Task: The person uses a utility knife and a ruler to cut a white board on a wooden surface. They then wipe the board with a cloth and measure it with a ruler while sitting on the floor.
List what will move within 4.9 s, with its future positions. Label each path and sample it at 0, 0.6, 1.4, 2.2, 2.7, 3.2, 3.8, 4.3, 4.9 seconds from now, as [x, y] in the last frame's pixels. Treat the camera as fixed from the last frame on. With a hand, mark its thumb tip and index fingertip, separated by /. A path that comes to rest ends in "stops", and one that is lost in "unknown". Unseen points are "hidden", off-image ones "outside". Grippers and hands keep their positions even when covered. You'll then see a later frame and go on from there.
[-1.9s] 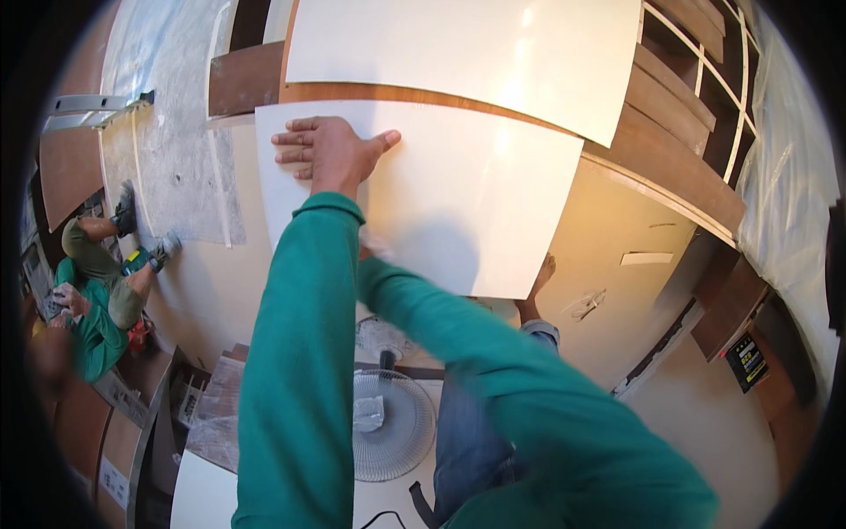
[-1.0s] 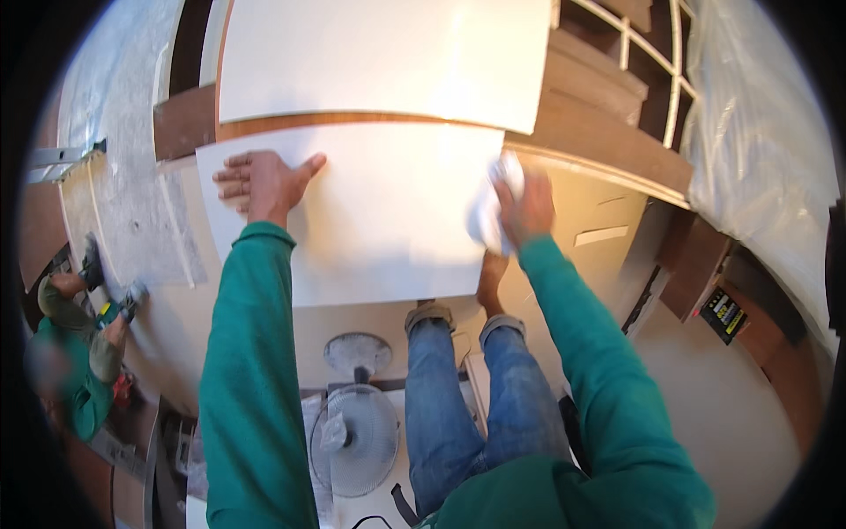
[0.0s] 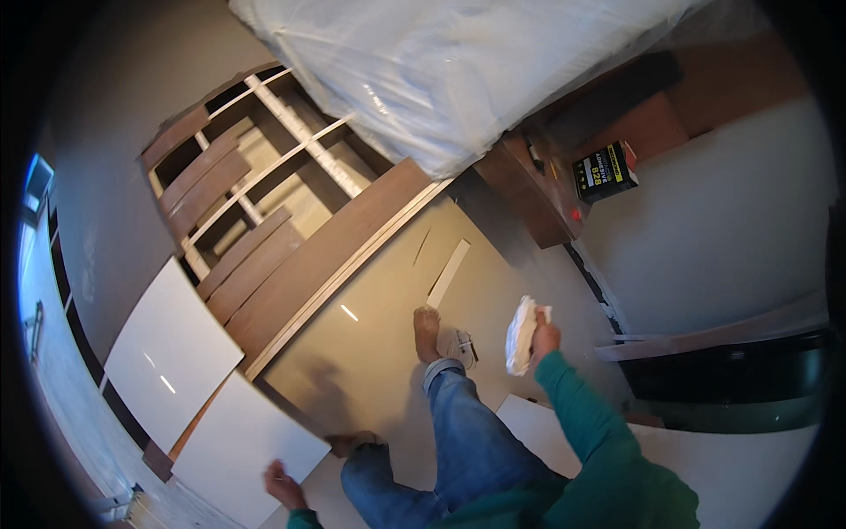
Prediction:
white cloth: [522, 336] [568, 127] [568, 127] [568, 127] [568, 127] hidden hidden hidden hidden
steel ruler: hidden hidden [612, 202] [394, 244] [254, 461] [310, 507] [297, 487] [202, 413] [213, 399]
glossy white board: [169, 354] [169, 354] [169, 354] [169, 354] [169, 354] [172, 363] [177, 365] [150, 381] [143, 377]
left hand: [276, 469]/[274, 461] [433, 312]/[431, 315] [442, 322]/[443, 314] [359, 441]/[357, 439] [268, 473]/[275, 452] [297, 501]/[301, 491] [287, 474]/[294, 465] [200, 395]/[209, 398] [199, 386]/[208, 385]
right hand: [539, 306]/[526, 318] [566, 170]/[566, 196] [630, 233]/[631, 229] [460, 295]/[466, 296] [321, 457]/[319, 455] [223, 310]/[246, 305] [228, 304]/[251, 307] [188, 294]/[216, 305] [177, 283]/[210, 291]

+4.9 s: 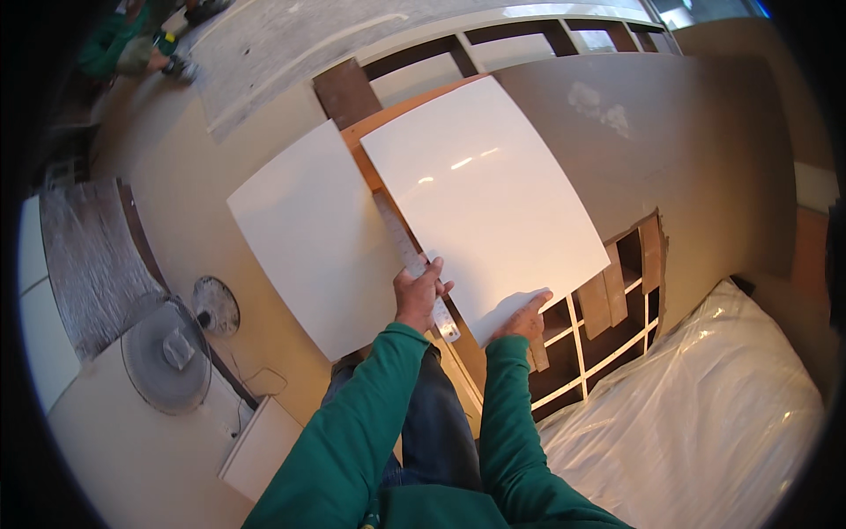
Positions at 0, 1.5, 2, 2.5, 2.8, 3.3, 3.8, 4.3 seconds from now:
steel ruler: [416, 264] [289, 262] [289, 299] [312, 292] [323, 295] [309, 303] [296, 392] [307, 472]
glossy white board: [321, 238] [321, 238] [321, 238] [347, 234] [339, 249] [315, 270] [244, 250] [244, 250]
glossy white board: [484, 201] [576, 172] [554, 184] stops
left hand: [440, 262]/[431, 254] [314, 263]/[315, 265] [304, 292]/[304, 294] [323, 287]/[326, 286] [331, 292]/[335, 293] [317, 298]/[322, 297] [297, 389]/[297, 385] [313, 478]/[313, 476]
right hand: [551, 290]/[521, 299] [588, 260]/[577, 255] [447, 245]/[455, 231] [452, 241]/[477, 237] [461, 234]/[479, 234] [446, 248]/[470, 241] [548, 419]/[550, 420] [479, 430]/[483, 424]

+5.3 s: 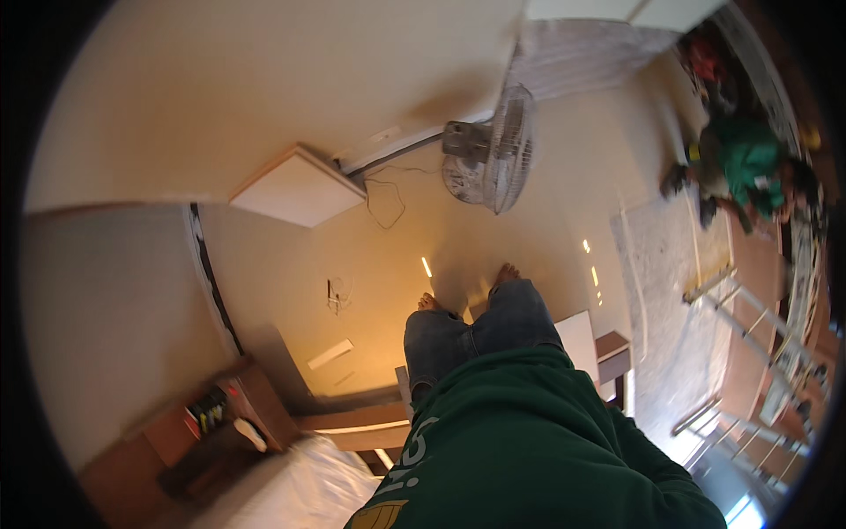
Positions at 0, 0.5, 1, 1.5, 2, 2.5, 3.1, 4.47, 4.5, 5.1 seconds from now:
steel ruler: [404, 389] [406, 379] [408, 371] [401, 361] [388, 394] [456, 379] [417, 356] [525, 278] [524, 278] [528, 290]
left hand: [392, 416]/[388, 415] [406, 448]/[403, 449] [404, 461]/[403, 463] [402, 461]/[400, 462] [426, 401]/[417, 399] [482, 392]/[479, 391] [440, 381]/[435, 388] [501, 301]/[498, 296] [497, 299]/[495, 289] [412, 370]/[391, 360]
right hand: [569, 406]/[563, 406] [578, 416]/[576, 413] [581, 433]/[580, 429] unknown

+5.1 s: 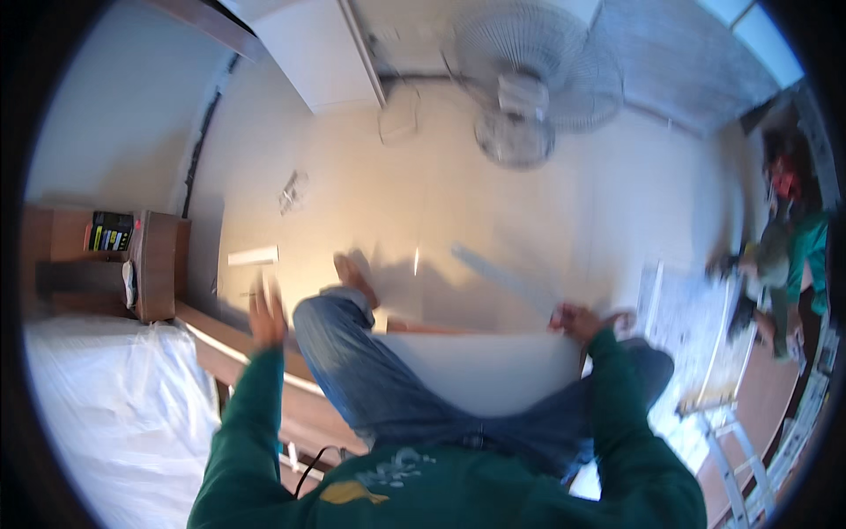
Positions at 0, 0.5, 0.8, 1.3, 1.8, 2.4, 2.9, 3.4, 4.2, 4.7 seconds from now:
steel ruler: [518, 287] [579, 253] [578, 242] [534, 276] [518, 293] [541, 300] [546, 303] [547, 291] [564, 292] [510, 312]
glossy white board: [484, 370] [484, 370] [484, 370] [484, 370] [484, 370] [475, 373] [470, 365] [479, 357] [498, 358] [469, 355]
left hand: [307, 295]/[293, 269] [380, 437]/[378, 425] [433, 395]/[439, 396] [381, 319]/[384, 318] [381, 452]/[380, 448] [356, 441]/[356, 435] [344, 423]/[343, 417] [281, 313]/[270, 305] [455, 326]/[452, 322] [441, 268]/[447, 255]
right hand: [553, 321]/[552, 318] [599, 290]/[594, 291] [603, 285]/[602, 288] [562, 323]/[557, 322] [540, 325]/[568, 330] [545, 357]/[572, 351] [554, 361]/[578, 351] [548, 341]/[575, 330] [592, 334]/[590, 332] [550, 344]/[545, 363]

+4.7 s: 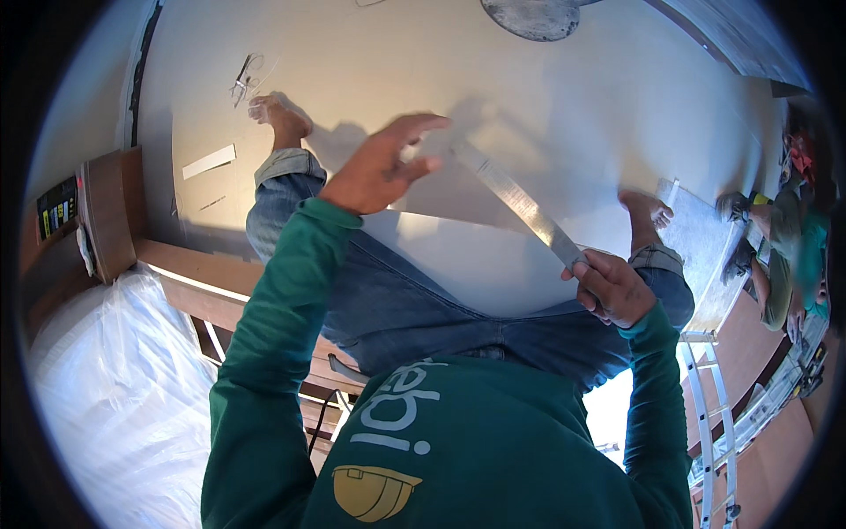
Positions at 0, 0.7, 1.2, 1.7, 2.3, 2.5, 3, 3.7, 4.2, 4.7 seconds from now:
steel ruler: [526, 212] [464, 249] [436, 249] [435, 248] [434, 239] [441, 241] [441, 233] [469, 239] [477, 240] [493, 235]
left hand: [435, 150]/[442, 131] [381, 226]/[396, 211] [366, 216]/[379, 209] [370, 219]/[381, 211] [368, 212]/[375, 209] [373, 215]/[382, 211] [380, 206]/[386, 202] [419, 220]/[412, 216] [433, 240]/[432, 222] [455, 236]/[444, 225]
right hand: [580, 261]/[567, 281] [516, 289]/[540, 287] [510, 293]/[517, 287] [501, 287]/[514, 284] [497, 271]/[502, 266] [507, 277]/[513, 274] [500, 263]/[506, 262] [524, 269]/[533, 264] [531, 267]/[539, 264] [537, 258]/[548, 256]

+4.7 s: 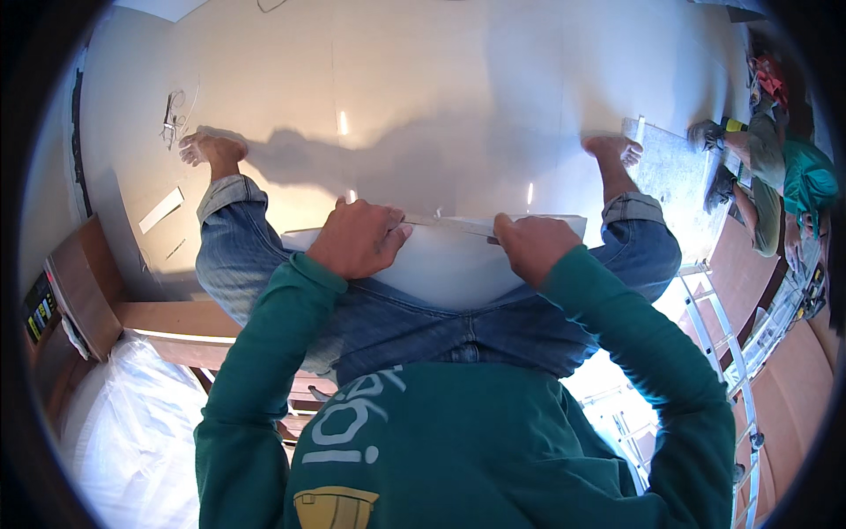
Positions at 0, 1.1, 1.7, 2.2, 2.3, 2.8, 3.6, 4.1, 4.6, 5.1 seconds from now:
steel ruler: [449, 225] [416, 245] [411, 243] [414, 235] [418, 241] [408, 224] [425, 238] [440, 235] stops
left hand: [407, 237]/[395, 225] [353, 242]/[355, 227] [350, 242]/[349, 223] [357, 218]/[345, 228] [361, 234]/[356, 230] [364, 215]/[359, 215] [378, 231]/[371, 222] [392, 231]/[387, 224] [390, 240]/[389, 218] [396, 235]/[392, 220]
right hand: [501, 239]/[514, 234] [492, 271]/[496, 266] [485, 265]/[488, 258] [481, 251]/[486, 245] [488, 268]/[493, 261] [463, 226]/[472, 220] [490, 262]/[494, 257] [498, 256]/[505, 251] stops

